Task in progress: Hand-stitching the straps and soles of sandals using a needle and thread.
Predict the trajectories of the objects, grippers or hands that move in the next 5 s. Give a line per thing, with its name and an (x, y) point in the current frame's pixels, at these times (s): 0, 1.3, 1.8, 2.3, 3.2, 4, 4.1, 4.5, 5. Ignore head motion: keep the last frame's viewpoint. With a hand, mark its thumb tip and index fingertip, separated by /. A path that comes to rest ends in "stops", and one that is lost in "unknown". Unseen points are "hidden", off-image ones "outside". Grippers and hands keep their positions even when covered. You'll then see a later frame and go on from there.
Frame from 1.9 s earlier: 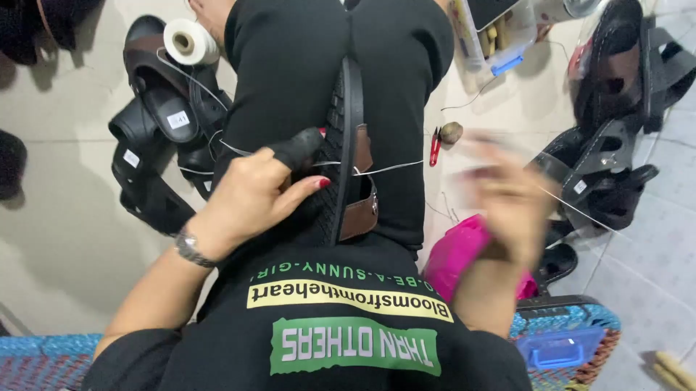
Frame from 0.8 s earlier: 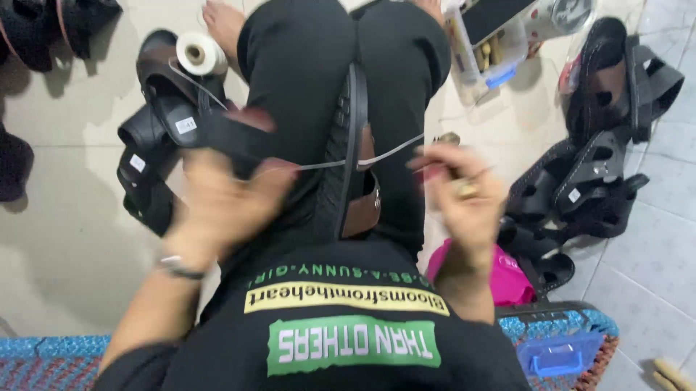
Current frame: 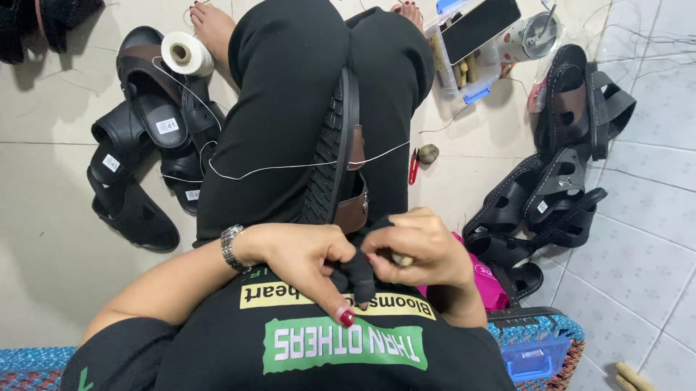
wooden-handled stitching awl: (400, 260) hidden (384, 178) (359, 162) (408, 184) (567, 190) (654, 250) (398, 194) (405, 135)
white thread: (353, 163) (353, 163) (353, 163) (309, 165) (338, 162) (342, 166) (354, 173) (348, 175) (347, 162)
left hand: (355, 333)/(322, 302) (303, 201)/(302, 92) (332, 206)/(347, 122) (292, 197)/(294, 190) (318, 199)/(289, 118) (191, 124)/(194, 112) (129, 113)/(117, 82) (291, 215)/(301, 199) (292, 222)/(266, 241)
right hand: (367, 256)/(363, 250) (390, 193)/(361, 160) (387, 198)/(355, 166) (367, 173)/(367, 154) (371, 200)/(381, 166) (540, 219)/(613, 165) outside (371, 201)/(375, 163) (379, 121)/(383, 136)

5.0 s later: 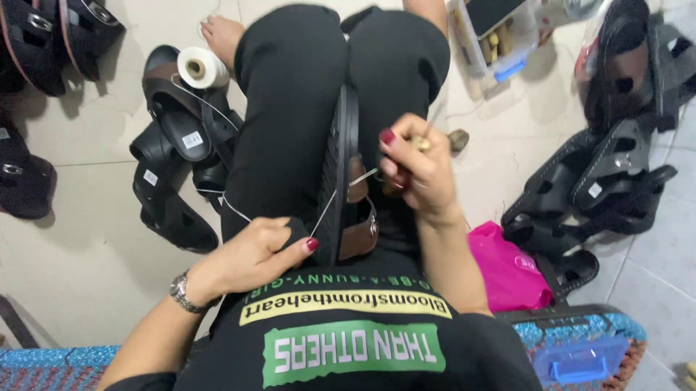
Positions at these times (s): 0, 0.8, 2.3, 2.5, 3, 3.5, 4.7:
black sandal with brown straps: (345, 176) (346, 179) (328, 177) (335, 175) (333, 167) (333, 167) (346, 173)
wooden-handled stitching awl: (418, 144) (397, 183) (421, 205) (402, 188) (439, 179) (566, 162) (404, 172)
white thread: (357, 180) (349, 189) (339, 187) (349, 185) (355, 173) (341, 161) (351, 176)
left hand: (306, 247)/(284, 266) (338, 221)/(334, 130) (318, 225)/(279, 150) (341, 223)/(317, 147) (286, 184)/(285, 166) (276, 176)/(278, 146) (336, 213)/(336, 117)
right hand: (388, 133)/(394, 147) (399, 199)/(355, 170) (383, 230)/(389, 179) (388, 206)/(384, 202) (433, 154)/(434, 150) (553, 165)/(566, 151) (399, 191)/(362, 161)

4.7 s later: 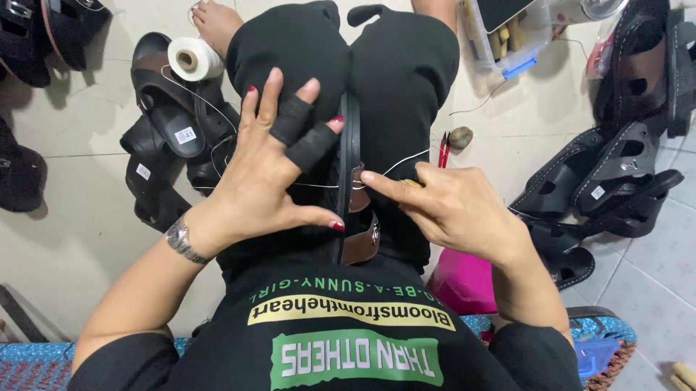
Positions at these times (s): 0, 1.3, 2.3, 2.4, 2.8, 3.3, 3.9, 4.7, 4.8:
wooden-handled stitching awl: (411, 185) (367, 174) (401, 205) (401, 188) outside (448, 164) (443, 158) (379, 177) (373, 176)
white thread: (355, 187) (341, 175) (369, 181) (362, 177) (373, 177) (361, 189) (358, 184) (348, 193) (348, 193)
left hand: (338, 224)/(340, 124) (341, 199)/(333, 177) (333, 207)/(321, 157) (314, 193)/(310, 164) (196, 163)/(182, 147) (333, 208)/(328, 169) (179, 153)/(153, 152) (350, 220)/(342, 134) (350, 221)/(341, 132)
right hand: (405, 203)/(367, 172) (380, 182)/(369, 168) (406, 191)/(394, 170) (418, 160)/(414, 145) outside (442, 171)/(432, 178) (441, 185)/(410, 150) (384, 194)/(351, 169) (379, 195)/(350, 169)

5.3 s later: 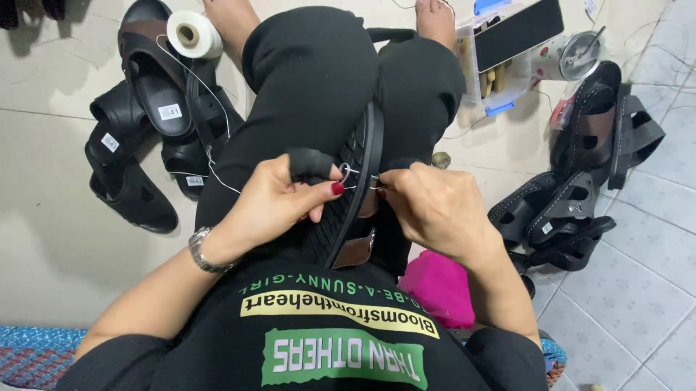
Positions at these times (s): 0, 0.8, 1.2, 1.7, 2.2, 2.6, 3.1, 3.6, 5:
black sandal with brown straps: (357, 187) (351, 186) (353, 183) (353, 183) (353, 183) (356, 182) (371, 127) (372, 169) (376, 143)
wooden-handled stitching awl: (378, 179) (437, 193) (434, 192) (577, 205) (455, 153) (394, 134) (401, 141) (425, 205) hidden
white thread: (348, 179) (371, 181) (371, 176) (369, 171) (364, 168) (331, 175) (255, 193) (255, 193) (360, 173)
left hand: (336, 193)/(339, 176) (350, 218)/(341, 138) (309, 182)/(314, 159) (306, 181)/(318, 142) (333, 187)/(290, 187) (315, 214)/(314, 206) (334, 219)/(327, 192) (332, 217)/(360, 112) (362, 198)/(347, 172)
right hand: (390, 187)/(385, 177) (424, 210)/(414, 206) (443, 175)/(437, 163) (551, 203)/(572, 204) (441, 146)/(432, 147) (363, 125)/(410, 73) (386, 133)/(412, 83) (416, 213)/(393, 185) (401, 196)/(383, 175)

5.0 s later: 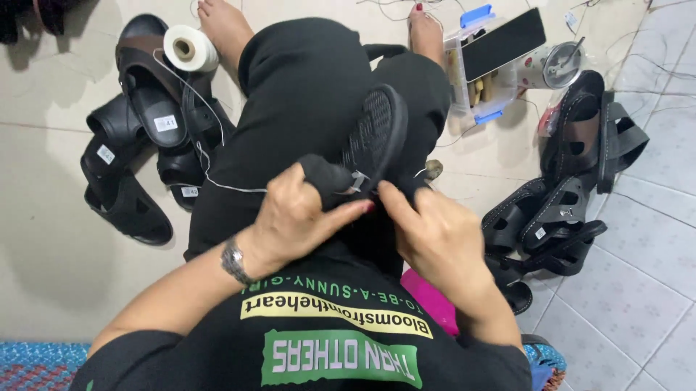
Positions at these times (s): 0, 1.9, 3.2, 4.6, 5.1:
black sandal with brown straps: (373, 152) (360, 157) (362, 163) (373, 159) (367, 168)
wooden-handled stitching awl: hidden (433, 203) (417, 204) (391, 182) (453, 248)
white thread: (357, 182) (356, 177) (367, 195) (365, 178) (371, 198)
left hand: (360, 205)/(345, 181) (322, 206)/(327, 170) (345, 210)/(377, 127) (345, 190)/(348, 178) (341, 212)/(318, 141)
right hand: (398, 202)/(380, 182) (478, 213)/(446, 163) (410, 213)/(387, 179) (399, 187)/(394, 177) (406, 256)/(425, 209)

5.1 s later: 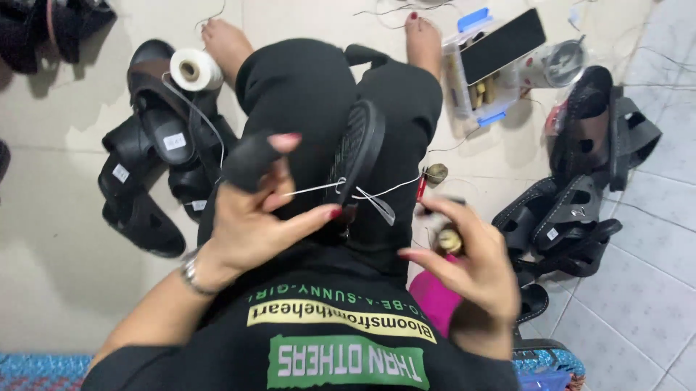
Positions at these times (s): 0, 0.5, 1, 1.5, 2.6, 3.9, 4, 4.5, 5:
wooden-handled stitching awl: (448, 240) (450, 244) (653, 269) (455, 194) (415, 199) (447, 224) (431, 216) (400, 204) (556, 176)
white thread: (359, 193) (379, 197) (361, 186) (376, 197) (361, 197) (361, 189) (367, 186) stops
left hand: (331, 210)/(300, 139) (361, 224)/(356, 147) (110, 108)/(79, 65) (341, 197)/(359, 161) (336, 221)/(364, 131) (318, 211)/(291, 145) (332, 218)/(313, 139) (313, 183)/(318, 160) (313, 198)/(321, 149)
right hand: (401, 251)/(417, 202) (436, 248)/(420, 249) outside (441, 204)/(429, 207) (406, 213)/(374, 182) (398, 247)/(419, 193) (387, 212)/(393, 196) (387, 180)/(385, 169) (536, 152)/(536, 157)

